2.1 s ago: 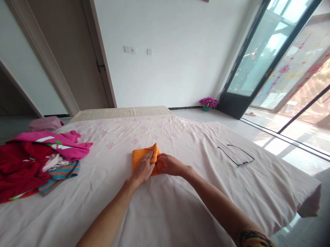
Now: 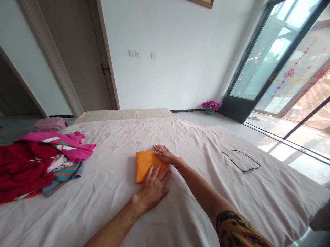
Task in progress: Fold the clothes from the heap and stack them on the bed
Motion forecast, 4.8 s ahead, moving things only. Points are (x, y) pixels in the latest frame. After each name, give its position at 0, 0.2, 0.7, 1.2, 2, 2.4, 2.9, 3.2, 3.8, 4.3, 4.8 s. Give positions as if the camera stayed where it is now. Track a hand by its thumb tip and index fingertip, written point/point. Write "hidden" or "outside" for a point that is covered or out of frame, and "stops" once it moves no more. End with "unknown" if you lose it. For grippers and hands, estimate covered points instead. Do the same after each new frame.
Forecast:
orange cloth: (151, 163) (151, 165) (151, 167) (150, 169) (148, 168) (158, 162) (180, 140) (181, 139) (179, 140) stops
left hand: (169, 189)/(173, 173) (169, 190)/(172, 173) (165, 198)/(170, 183) (133, 175)/(139, 172) (127, 171)/(132, 170) (126, 169)/(129, 169) (128, 166)/(130, 166) (129, 167)/(131, 167) stops
right hand: (156, 152)/(154, 147) (159, 146)/(157, 142) (157, 155)/(156, 148) (162, 154)/(165, 154) (160, 154)/(163, 157) (167, 148)/(169, 151) (182, 133)/(184, 133) (184, 132)/(186, 133) (178, 135)/(180, 131) (179, 138)/(181, 134) (182, 138)/(184, 134)

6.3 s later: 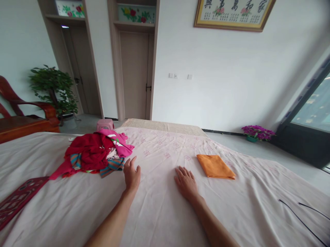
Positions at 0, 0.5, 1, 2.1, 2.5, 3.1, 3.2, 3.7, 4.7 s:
pink printed T-shirt: (120, 143) (123, 143) (125, 143) (154, 170) (166, 172) (161, 176) (160, 185) (157, 194) (156, 176)
right hand: (177, 177)/(177, 170) (177, 176)/(176, 169) (178, 176)/(176, 169) (177, 181)/(173, 179) (195, 170)/(194, 167) (178, 186)/(171, 176) (174, 202)/(164, 194) (172, 185)/(170, 173) (188, 177)/(187, 170)

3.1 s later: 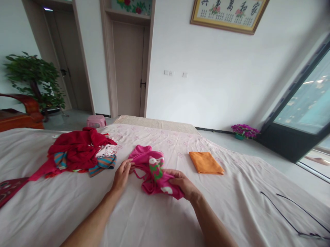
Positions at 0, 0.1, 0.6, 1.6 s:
pink printed T-shirt: (154, 173) (152, 182) (149, 191) (149, 173)
left hand: (130, 162)/(132, 160) (126, 160)/(130, 158) (135, 171)/(138, 162) (118, 164)/(118, 158)
right hand: (170, 182)/(163, 173) (166, 199)/(155, 191) (164, 181)/(162, 170) (180, 174)/(179, 167)

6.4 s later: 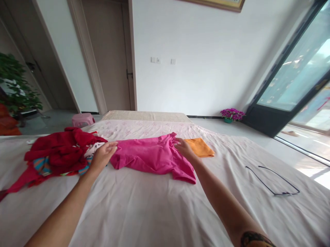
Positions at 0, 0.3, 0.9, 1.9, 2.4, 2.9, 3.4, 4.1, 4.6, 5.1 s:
pink printed T-shirt: (150, 155) (151, 155) (149, 154) (150, 123) (149, 156) (150, 166) (153, 164) (153, 165) stops
left hand: (119, 148)/(117, 142) (127, 162)/(126, 154) (110, 165)/(111, 159) (106, 129)/(107, 126) unknown
right hand: (175, 146)/(175, 139) (179, 167)/(178, 163) (193, 165)/(193, 169) (198, 125)/(196, 125) (201, 177)/(198, 180) (198, 162)/(198, 162) (201, 165)/(200, 164) (193, 170)/(192, 163) (194, 170)/(193, 164) (198, 169)/(198, 163)

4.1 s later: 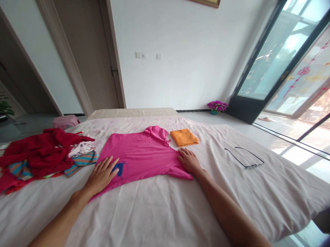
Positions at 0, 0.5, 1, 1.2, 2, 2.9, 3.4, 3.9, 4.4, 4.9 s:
pink printed T-shirt: (143, 156) (141, 156) (140, 158) (141, 158) (137, 159) (136, 158) stops
left hand: (116, 170)/(117, 159) (109, 170)/(110, 168) (113, 189)/(116, 189) (117, 191)/(113, 195) (184, 179)/(184, 179) (185, 188)/(186, 186) (170, 158)/(170, 160) (170, 165)/(163, 150) (154, 160)/(155, 152) (122, 185)/(125, 178)
right hand: (179, 156)/(178, 150) (180, 156)/(179, 151) (184, 154)/(183, 150) (187, 153)/(186, 150) (188, 154)/(186, 150) (179, 157)/(175, 155) (182, 154)/(177, 155) (178, 157)/(176, 156) (179, 158)/(176, 155) (178, 154)/(177, 148)

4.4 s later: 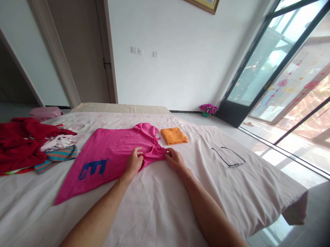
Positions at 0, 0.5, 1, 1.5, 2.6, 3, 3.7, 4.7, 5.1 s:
pink printed T-shirt: (118, 154) (120, 152) (119, 153) (120, 145) (123, 143) (121, 142) (118, 158) stops
left hand: (141, 157)/(142, 149) (102, 181)/(106, 174) unknown
right hand: (167, 155)/(164, 152) (166, 151)/(165, 145) (153, 152)/(155, 151) (156, 137)/(157, 138) (154, 134)/(155, 134) (161, 151)/(156, 149) (162, 159)/(156, 161) (144, 162)/(141, 153) (145, 161)/(142, 154)

